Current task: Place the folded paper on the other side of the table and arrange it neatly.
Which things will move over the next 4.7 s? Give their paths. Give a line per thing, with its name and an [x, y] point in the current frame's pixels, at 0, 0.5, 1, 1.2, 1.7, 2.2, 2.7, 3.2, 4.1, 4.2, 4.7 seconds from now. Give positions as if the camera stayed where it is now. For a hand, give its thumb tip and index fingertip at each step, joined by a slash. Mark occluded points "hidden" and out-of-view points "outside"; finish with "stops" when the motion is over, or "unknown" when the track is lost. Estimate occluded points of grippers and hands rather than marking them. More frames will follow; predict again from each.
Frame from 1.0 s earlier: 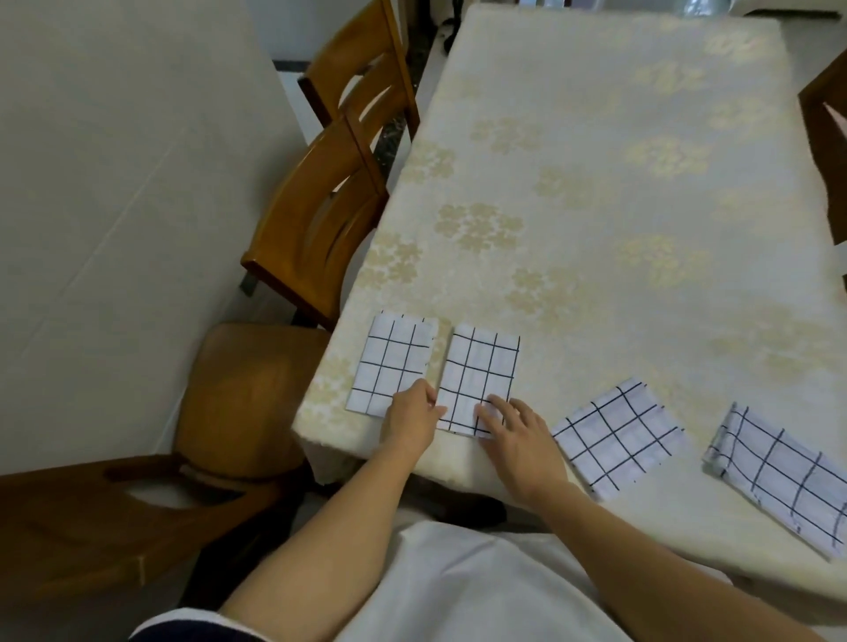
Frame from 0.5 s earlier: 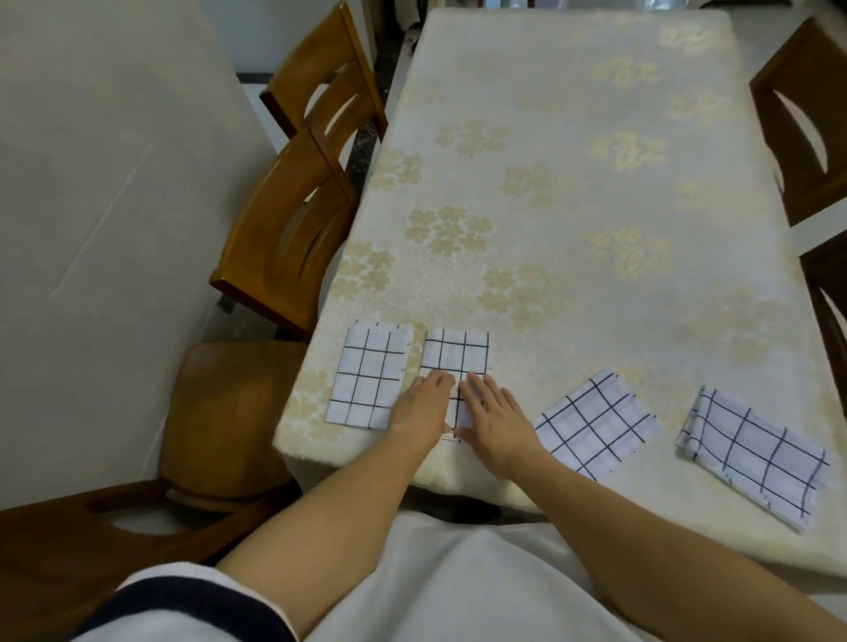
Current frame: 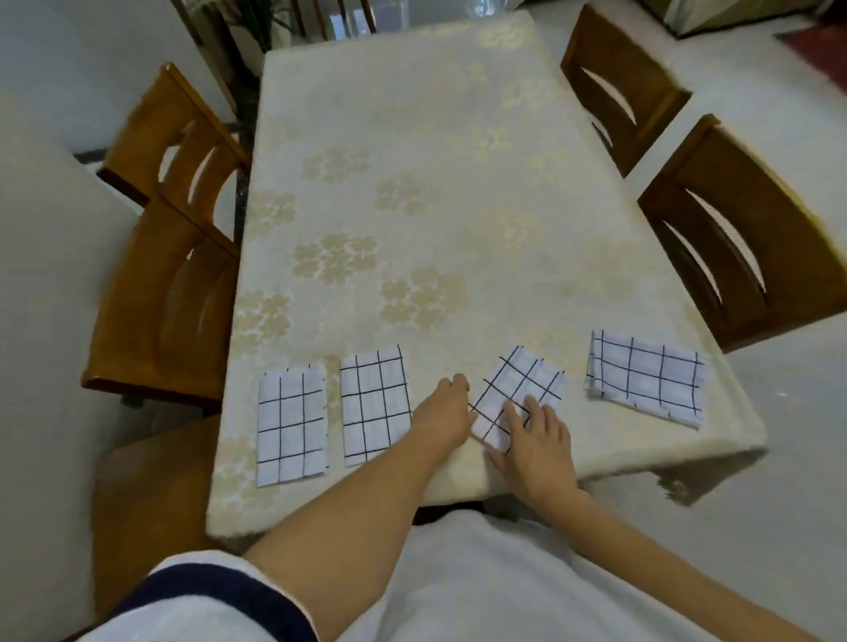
folded white grid-patterned sheet: [517, 397] [479, 385] [461, 385] stops
folded white grid-patterned sheet: [646, 377] [646, 377] [646, 377] [646, 377] [646, 377] [646, 377] [646, 377] [653, 375] [561, 359] [565, 361] [557, 364]
left hand: [476, 410]/[463, 388] [451, 409]/[438, 404] [439, 422]/[436, 383] [441, 427]/[438, 388] [443, 436]/[434, 353] [447, 428]/[441, 345] [549, 384]/[538, 371] [608, 366]/[594, 372] [540, 394]/[516, 378] [538, 394]/[520, 378] [529, 400]/[510, 387]
right hand: [490, 447]/[512, 404] [490, 437]/[483, 402] [485, 451]/[474, 413] [462, 440]/[476, 418] [456, 424]/[451, 360] [451, 420]/[455, 344] [574, 385]/[593, 365] [605, 406]/[605, 392] [590, 407]/[581, 405] [595, 410]/[587, 408] [559, 389]/[541, 352]

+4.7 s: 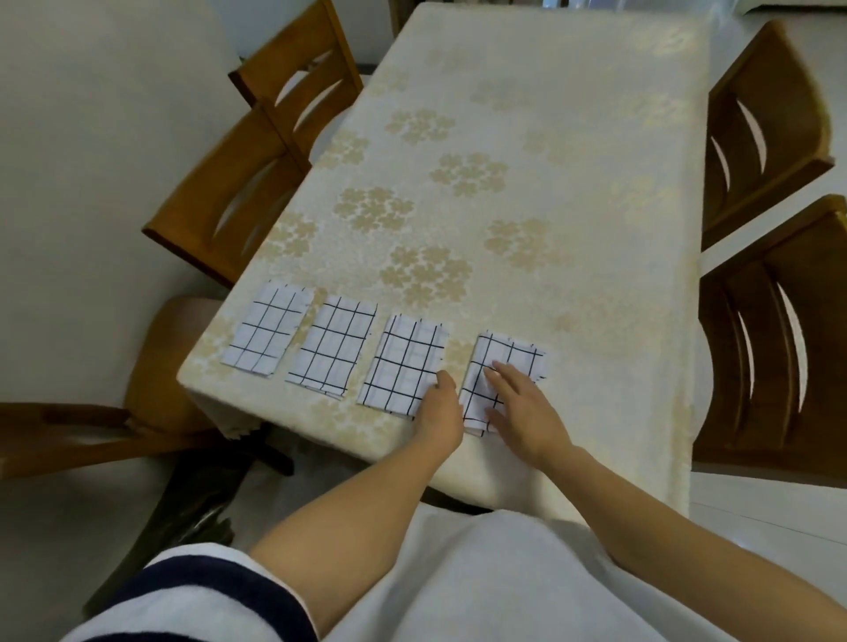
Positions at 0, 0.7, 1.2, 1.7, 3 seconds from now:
left hand: [456, 403]/[446, 383] [474, 435]/[466, 388] [451, 410]/[462, 394] [394, 381]/[390, 352] [328, 365]/[320, 331]
right hand: [486, 406]/[489, 365] [468, 408]/[476, 338] [473, 415]/[488, 346] [412, 401]/[426, 338] [324, 377]/[336, 344]

